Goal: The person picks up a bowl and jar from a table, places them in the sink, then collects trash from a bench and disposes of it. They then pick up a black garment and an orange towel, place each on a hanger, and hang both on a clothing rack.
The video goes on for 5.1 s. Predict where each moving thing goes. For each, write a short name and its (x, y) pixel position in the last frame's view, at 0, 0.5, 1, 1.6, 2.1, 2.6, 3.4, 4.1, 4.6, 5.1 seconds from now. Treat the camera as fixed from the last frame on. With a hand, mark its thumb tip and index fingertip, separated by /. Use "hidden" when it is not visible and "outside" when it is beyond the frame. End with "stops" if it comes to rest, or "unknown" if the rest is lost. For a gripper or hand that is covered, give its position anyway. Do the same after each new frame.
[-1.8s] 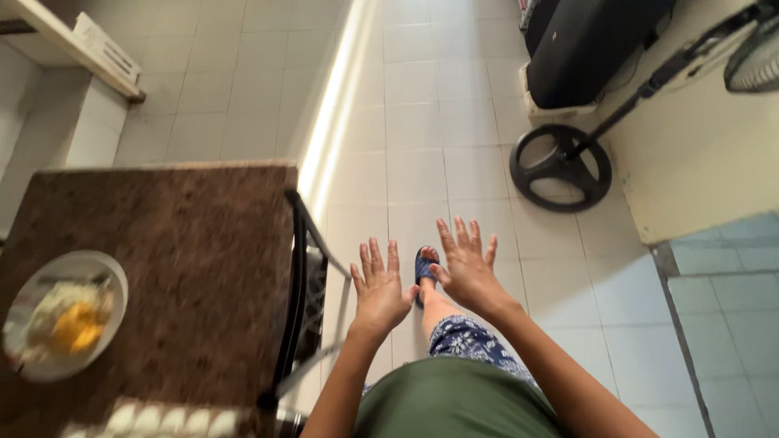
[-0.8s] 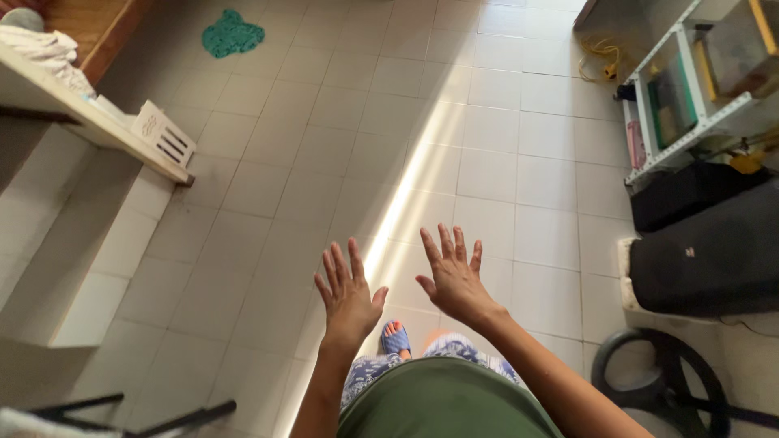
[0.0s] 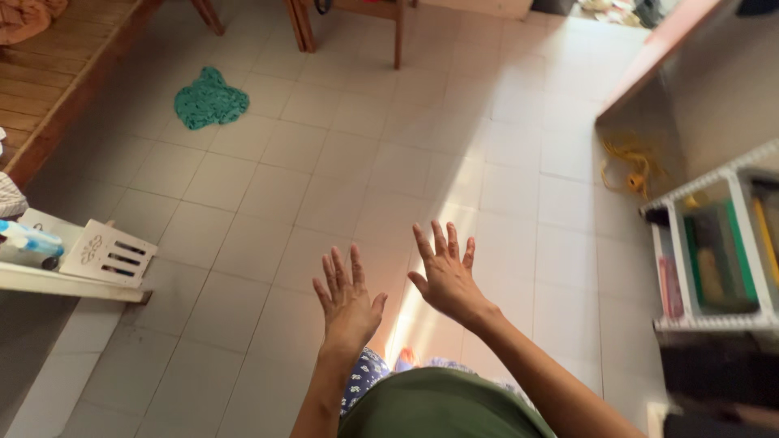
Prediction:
orange towel: (27, 17) (27, 17) (27, 17) (27, 17) (27, 17) (27, 17) (24, 5) outside outside outside
left hand: (385, 296)/(350, 248) (311, 105)/(282, 67) (259, 0)/outside outside outside outside outside outside outside outside
right hand: (410, 277)/(418, 227) (339, 93)/(344, 59) outside outside outside outside outside/(23, 4) outside outside outside

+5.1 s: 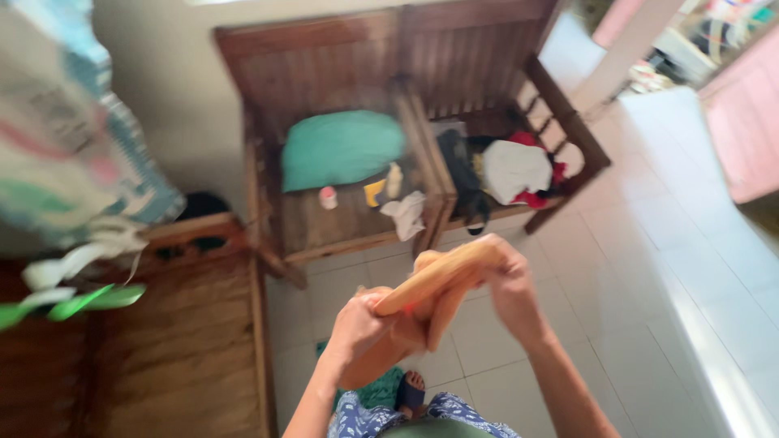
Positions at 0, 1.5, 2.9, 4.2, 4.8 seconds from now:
orange towel: (416, 307) (595, 110) (633, 74) (741, 92) outside
black plastic hanger: hidden (647, 40) (652, 63) outside outside
left hand: (396, 318)/(400, 303) (581, 100)/(595, 110) (643, 76)/(636, 84) (738, 71)/(738, 49) outside
right hand: (478, 266)/(468, 258) (622, 73)/(615, 75) (684, 70)/(676, 74) outside outside

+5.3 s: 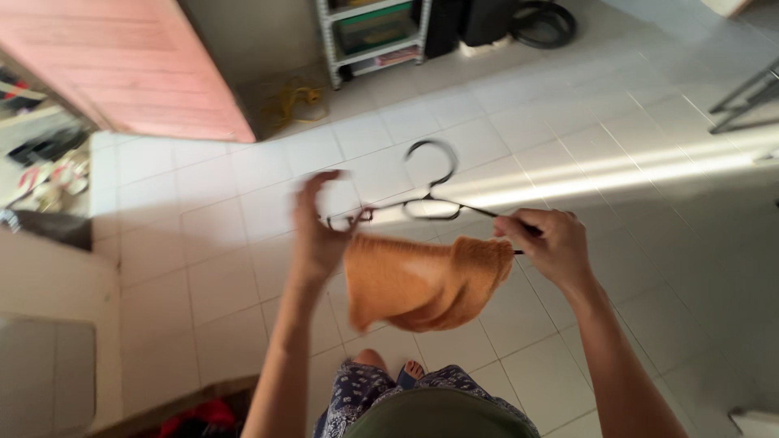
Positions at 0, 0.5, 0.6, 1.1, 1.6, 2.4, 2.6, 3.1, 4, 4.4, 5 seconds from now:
orange towel: (424, 282) (476, 191) (474, 178) (514, 122) (597, 83) outside outside outside outside outside outside
black plastic hanger: (428, 209) (488, 90) (498, 65) outside outside outside outside outside outside outside outside
left hand: (363, 208)/(334, 175) (481, 97)/(470, 105) (490, 75)/(481, 82) outside/(574, 5) outside outside outside outside outside outside outside
right hand: (497, 222)/(501, 232) (558, 158)/(561, 160) (541, 142)/(538, 145) (555, 108)/(545, 116) (656, 19)/(644, 39) outside outside outside outside outside outside

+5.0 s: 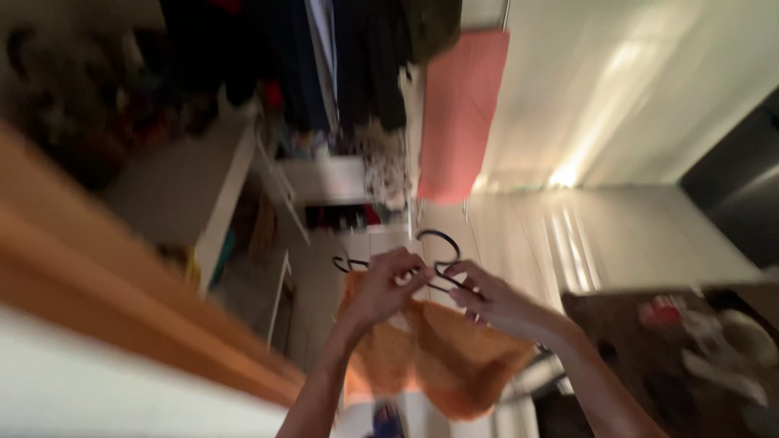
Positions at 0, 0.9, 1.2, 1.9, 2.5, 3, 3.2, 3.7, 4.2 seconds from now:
orange towel: (426, 356) outside outside outside outside outside stops
black plastic hanger: (436, 275) outside outside outside outside outside stops
bunch of white and dark shirts on hangers: (329, 61) (329, 61) outside outside outside outside outside outside outside
left hand: (434, 272)/(425, 276) outside outside outside outside outside outside outside (350, 16)/outside
right hand: (458, 291)/(451, 285) outside outside outside outside outside outside outside outside

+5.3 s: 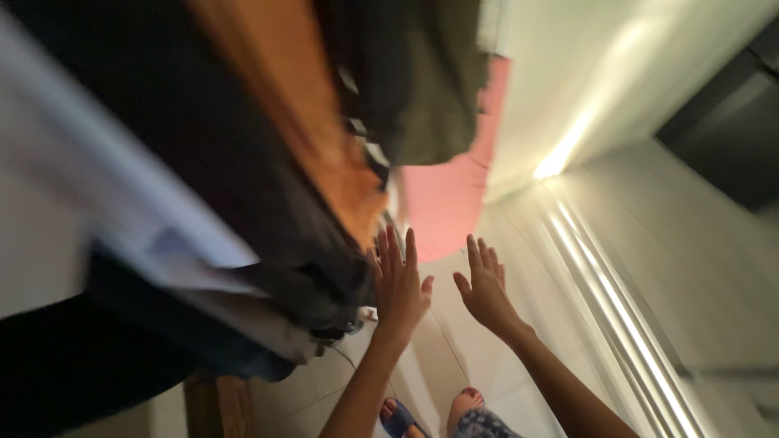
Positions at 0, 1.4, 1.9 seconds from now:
left hand: (433, 279)/(409, 229) outside outside
right hand: (456, 275)/(472, 238) outside outside

